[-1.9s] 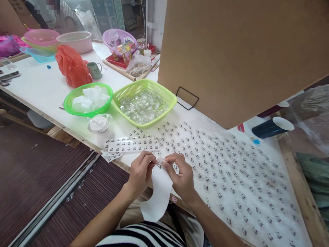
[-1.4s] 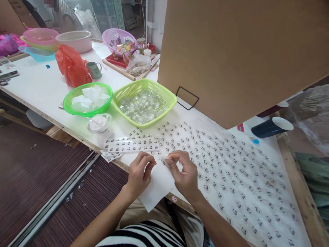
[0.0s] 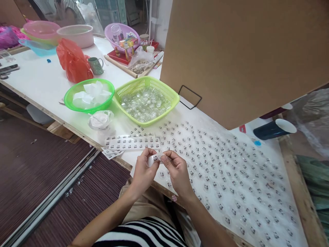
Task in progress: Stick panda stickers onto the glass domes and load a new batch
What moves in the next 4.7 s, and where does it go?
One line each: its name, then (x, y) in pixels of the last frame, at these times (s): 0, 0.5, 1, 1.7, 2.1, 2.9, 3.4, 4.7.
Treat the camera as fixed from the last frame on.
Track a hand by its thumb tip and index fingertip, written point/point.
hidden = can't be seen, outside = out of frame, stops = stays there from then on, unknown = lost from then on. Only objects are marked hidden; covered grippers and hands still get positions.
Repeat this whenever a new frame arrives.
white sticker backing sheet, nearly empty: (153, 161) (153, 162) (153, 163) (149, 163) (159, 160) (156, 163) (150, 177) (153, 191)
left hand: (159, 159)/(157, 157) (159, 161)/(157, 159) (160, 163)/(158, 161) (157, 161)/(158, 161) (153, 156)/(151, 158) (146, 152)/(143, 153) (148, 152)/(152, 154) (171, 163)/(171, 176)
right hand: (162, 156)/(161, 159) (164, 156)/(163, 161) (165, 157)/(163, 161) (166, 156)/(165, 160) (169, 154)/(169, 157) (171, 154)/(171, 157) (156, 166)/(156, 170) (187, 158)/(186, 159)

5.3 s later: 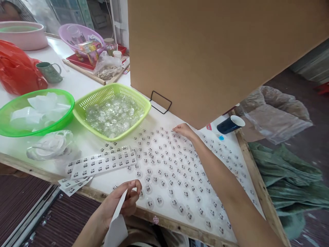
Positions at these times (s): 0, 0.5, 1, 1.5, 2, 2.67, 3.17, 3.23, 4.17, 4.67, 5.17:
white sticker backing sheet, nearly empty: (117, 223) (116, 221) (114, 226) (120, 220) (119, 219) (118, 216) (119, 214) (119, 214) (109, 218) (123, 217) (129, 184)
left hand: (136, 182)/(138, 194) (134, 180)/(137, 191) (133, 182)/(135, 194) (138, 182)/(138, 191) (137, 181)/(136, 189) (135, 179)/(134, 187) (134, 178)/(134, 186) (134, 178)/(133, 186) (123, 176)/(128, 181) (128, 205)/(129, 205) (131, 212)/(119, 194)
right hand: (172, 130)/(175, 132) (172, 132)/(172, 133) (173, 132)/(173, 132) (171, 130)/(174, 131) (175, 129)/(174, 133) (172, 130)/(173, 132) (173, 132)/(172, 133) (174, 131)/(172, 134) (135, 173)/(137, 170) (140, 204)/(131, 206) (144, 195)/(141, 183)

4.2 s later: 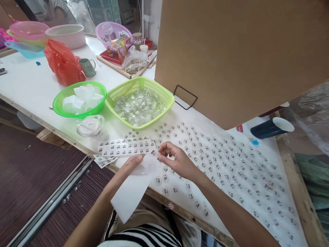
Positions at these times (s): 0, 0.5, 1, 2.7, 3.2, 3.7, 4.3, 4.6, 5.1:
white sticker backing sheet, nearly empty: (134, 189) (146, 189) (153, 162) hidden (81, 98) stops
full panda sticker sheet: (126, 148) (126, 148) (126, 148) (126, 148) (126, 148) (126, 148) (126, 148) (131, 145) (144, 143)
left hand: (148, 157)/(151, 163) (152, 180)/(152, 181) (155, 185)/(148, 167) unknown
right hand: (158, 157)/(160, 155) (163, 181)/(156, 181) (169, 173)/(166, 163) (205, 158)/(217, 146) (196, 121)/(204, 117) (190, 120)/(193, 115) (198, 117)/(200, 117) (201, 119)/(203, 121) (196, 120)/(196, 121)

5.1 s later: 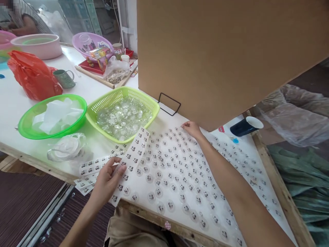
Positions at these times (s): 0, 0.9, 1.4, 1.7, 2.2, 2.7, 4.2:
full panda sticker sheet: (131, 161) (142, 164) (153, 184) (156, 195) (162, 238) outside (151, 208)
left hand: (126, 166)/(122, 165) (140, 159)/(140, 154) (154, 196)/(145, 170) (156, 201)/(151, 194) (141, 238)/(155, 201) outside/(182, 217) (153, 189)/(156, 182)
right hand: (182, 127)/(182, 127) (155, 172)/(158, 162) (167, 192)/(163, 182) (172, 206)/(167, 200) outside outside (187, 129)/(186, 127)

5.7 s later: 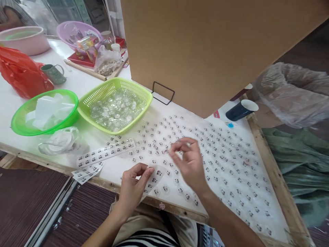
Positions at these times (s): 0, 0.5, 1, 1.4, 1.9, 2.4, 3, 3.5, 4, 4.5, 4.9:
full panda sticker sheet: (152, 183) (151, 188) (149, 186) (149, 187) (150, 186) (148, 189) (152, 179) (152, 184) (157, 175) (156, 171) (155, 169)
left hand: (152, 168)/(151, 176) (154, 169)/(151, 178) (153, 167)/(150, 175) (152, 168)/(150, 177) (152, 168)/(151, 176) (150, 170)/(148, 178) (153, 165)/(151, 174) (153, 164)/(150, 175) (154, 163)/(151, 174) (150, 159)/(147, 170) (150, 159)/(146, 170)
right hand: (174, 150)/(182, 140) (195, 122)/(199, 116) (192, 123)/(193, 116) (188, 120)/(187, 121) (186, 122)/(184, 120) (186, 121)/(185, 121) (156, 166)/(159, 170) (165, 156)/(164, 148) (186, 115)/(194, 105) (180, 111)/(182, 104) (178, 111)/(179, 104)

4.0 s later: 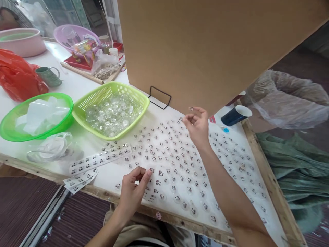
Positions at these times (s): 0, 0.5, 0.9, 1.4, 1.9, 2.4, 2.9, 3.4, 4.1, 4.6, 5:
full panda sticker sheet: (154, 185) (152, 180) (151, 178) (153, 181) (150, 179) (146, 180) (152, 183) (154, 181) (152, 183) (149, 180) (149, 181)
left hand: (150, 171)/(147, 183) (146, 167)/(143, 179) (146, 167)/(142, 178) (149, 169)/(144, 180) (146, 168)/(143, 179) (141, 168)/(139, 179) (150, 172)/(148, 179) (151, 171)/(148, 182) (149, 172)/(146, 182) (145, 169)/(142, 179) (146, 170)/(143, 180)
right hand: (183, 121)/(190, 111) (177, 115)/(179, 109) (175, 116)/(176, 109) (183, 117)/(181, 118) (180, 118)/(180, 117) (163, 137)/(161, 137) (157, 172)/(160, 176) (170, 168)/(169, 166) (191, 119)/(194, 112) (187, 121)/(186, 115) (187, 118)/(186, 116)

